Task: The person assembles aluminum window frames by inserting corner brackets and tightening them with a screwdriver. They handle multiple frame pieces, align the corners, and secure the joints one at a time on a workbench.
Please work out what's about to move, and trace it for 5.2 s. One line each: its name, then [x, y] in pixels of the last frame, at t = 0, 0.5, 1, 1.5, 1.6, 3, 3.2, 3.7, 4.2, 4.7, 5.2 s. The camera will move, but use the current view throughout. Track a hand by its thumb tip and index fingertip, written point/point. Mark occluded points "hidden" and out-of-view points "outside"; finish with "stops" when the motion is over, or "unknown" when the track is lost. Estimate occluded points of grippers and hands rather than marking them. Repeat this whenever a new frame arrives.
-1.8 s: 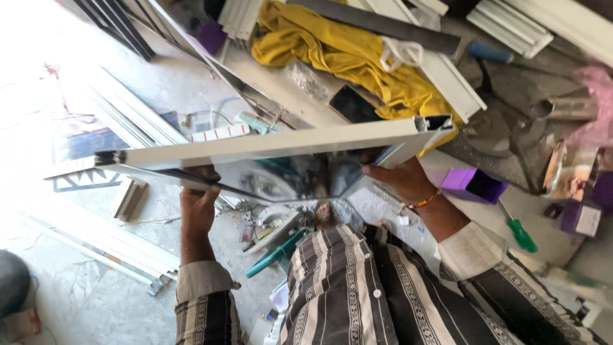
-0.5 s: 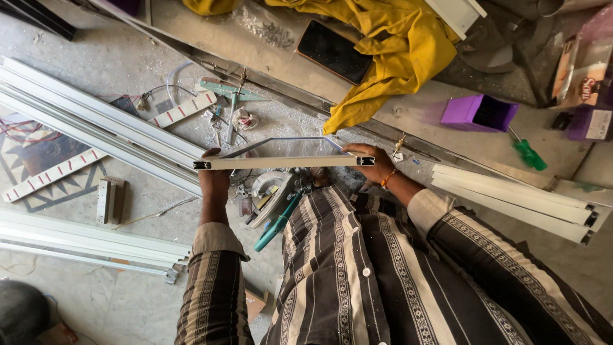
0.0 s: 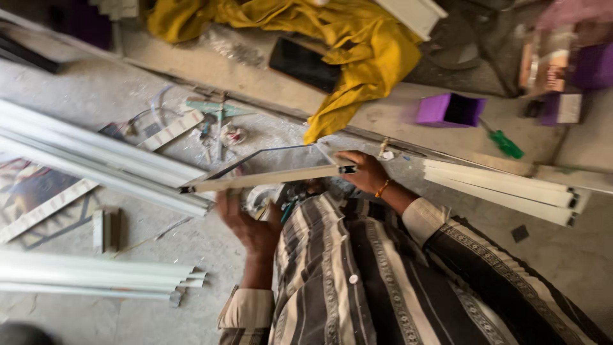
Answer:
left hand: [268, 196]/[240, 187] [338, 185]/[327, 169] [332, 179]/[324, 166] [330, 171]/[323, 160] [330, 171]/[321, 160] [327, 182]/[306, 172] [326, 182]/[306, 172] [324, 181]/[306, 172] [324, 182]/[306, 172] stops
right hand: [340, 176]/[337, 156] [459, 116]/[461, 108] [453, 117]/[454, 111] [461, 115]/[464, 113] [475, 113]/[480, 109] [369, 173]/[361, 169] [365, 175]/[359, 170] [356, 177]/[350, 174] [348, 178]/[344, 175] [346, 177]/[346, 175] [400, 173]/[402, 172]

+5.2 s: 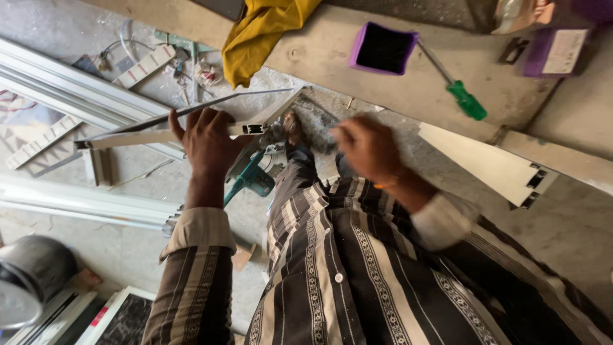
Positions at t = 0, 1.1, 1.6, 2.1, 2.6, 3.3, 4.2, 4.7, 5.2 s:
white aluminum window frame with glass pane: [192, 120] [190, 130] [191, 131] [193, 131] [195, 131] [196, 127] [195, 128] [198, 133] [180, 125]
green-handled screwdriver: [454, 86] [347, 131] [337, 130] [337, 134] [339, 136] [335, 132] [333, 135] [328, 150] [311, 149]
left hand: [252, 136]/[233, 123] [286, 130]/[252, 126] [280, 133]/[250, 132] [280, 136]/[250, 135] [281, 138]/[250, 134] [278, 133]/[247, 132] [271, 144]/[248, 139] [268, 144]/[247, 147] [252, 143]/[229, 141]
right hand: [337, 127]/[341, 125] [356, 142]/[359, 127] [345, 140]/[346, 124] [343, 144]/[345, 129] [345, 145]/[347, 131] [344, 142]/[344, 126] [339, 136]/[342, 133] [336, 154]/[336, 153] [319, 161]/[319, 146]

